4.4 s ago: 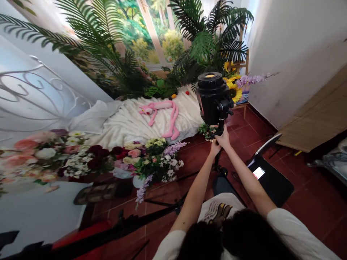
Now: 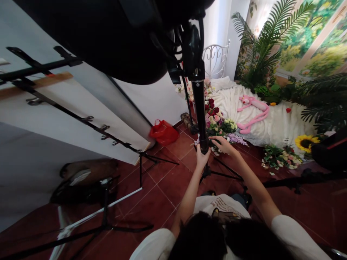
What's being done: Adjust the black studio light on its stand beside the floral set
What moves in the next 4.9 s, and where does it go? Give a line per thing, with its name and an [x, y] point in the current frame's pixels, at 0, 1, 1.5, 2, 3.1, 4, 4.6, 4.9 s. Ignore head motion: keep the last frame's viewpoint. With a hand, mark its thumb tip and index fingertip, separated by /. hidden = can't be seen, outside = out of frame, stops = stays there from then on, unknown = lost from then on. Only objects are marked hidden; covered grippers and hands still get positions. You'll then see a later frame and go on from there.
black cylindrical LED studio light on stand: [333, 153] [333, 153] [333, 153] [333, 153] outside outside outside outside
black studio light with large dome reflector on stand: [198, 90] [199, 89] [200, 90] [235, 155] stops
right hand: [213, 142]/[209, 140] [210, 138]/[208, 143] [202, 138]/[207, 141] [246, 159]/[242, 165] unknown

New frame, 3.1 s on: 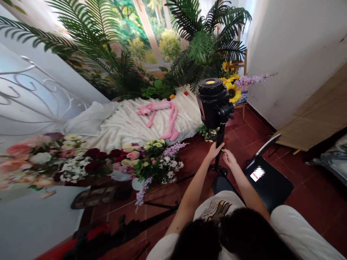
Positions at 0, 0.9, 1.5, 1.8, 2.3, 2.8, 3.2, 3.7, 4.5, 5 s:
black cylindrical LED studio light on stand: [215, 104] [216, 88] [216, 46] [215, 57] [216, 56] [205, 161] stops
black studio light with large dome reflector on stand: [108, 238] [108, 238] [108, 238] [108, 238] [108, 238] [108, 238] [108, 238] hidden outside outside
left hand: [224, 144]/[222, 143] [223, 145]/[220, 139] [226, 134]/[223, 138] [226, 135]/[222, 139] [227, 135]/[224, 139] [195, 184]/[194, 185] [149, 236]/[147, 237] [132, 225]/[126, 227] stops

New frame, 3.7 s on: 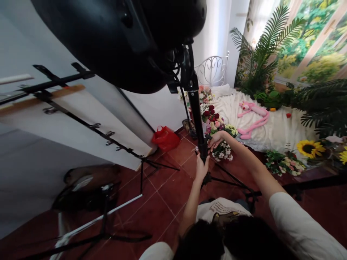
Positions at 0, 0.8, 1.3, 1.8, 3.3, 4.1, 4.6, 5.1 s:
black studio light with large dome reflector on stand: [194, 101] [193, 103] [193, 102] [193, 101] [190, 68] [191, 70] [191, 76] [248, 161]
left hand: [208, 156]/[204, 153] [208, 157]/[204, 154] [208, 157]/[204, 154] [208, 157]/[204, 154] [207, 142]/[206, 148] [208, 143]/[206, 149] [208, 150]/[205, 148] unknown
right hand: [208, 150]/[208, 150] [210, 150]/[209, 146] [211, 150]/[214, 147] [203, 145]/[204, 145] [209, 136]/[203, 137] unknown

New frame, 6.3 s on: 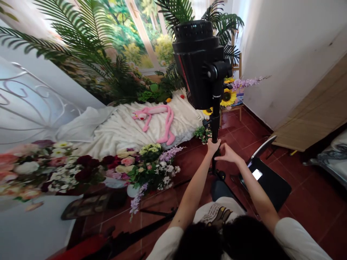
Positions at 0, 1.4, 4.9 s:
black cylindrical LED studio light on stand: [201, 66] [205, 110] [183, 141]
left hand: [220, 139]/[216, 141] [217, 148]/[216, 146] [82, 243]/[90, 251]
right hand: [216, 156]/[221, 150] [214, 149]/[216, 142] outside

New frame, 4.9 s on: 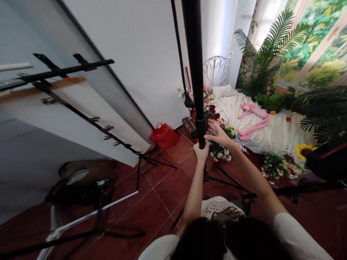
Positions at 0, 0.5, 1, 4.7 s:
black cylindrical LED studio light on stand: [331, 162] [331, 162] [331, 162] outside
black studio light with large dome reflector on stand: [196, 69] [198, 93] [199, 95] [206, 149]
left hand: [208, 141]/[206, 147] [209, 152]/[204, 142] [208, 151]/[205, 146] [304, 193]/[304, 190]
right hand: [206, 138]/[206, 126] [194, 145]/[199, 143] [210, 146]/[207, 145] unknown

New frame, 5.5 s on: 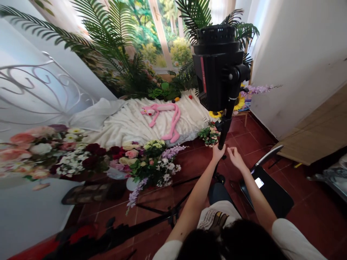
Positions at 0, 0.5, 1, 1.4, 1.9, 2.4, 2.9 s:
black cylindrical LED studio light on stand: [220, 69] [219, 69] [219, 69] [217, 152] stops
black studio light with large dome reflector on stand: [98, 241] [98, 241] [98, 241] [98, 241] outside outside outside
left hand: [226, 145]/[223, 149] [226, 145]/[223, 149] [218, 162]/[217, 159] [183, 209]/[181, 211] [127, 236]/[115, 237] unknown
right hand: [228, 148]/[228, 150] [224, 158]/[229, 161] [223, 165]/[227, 167] [202, 174]/[204, 175] [132, 212]/[131, 212] [110, 229]/[108, 227] [119, 217]/[110, 222]

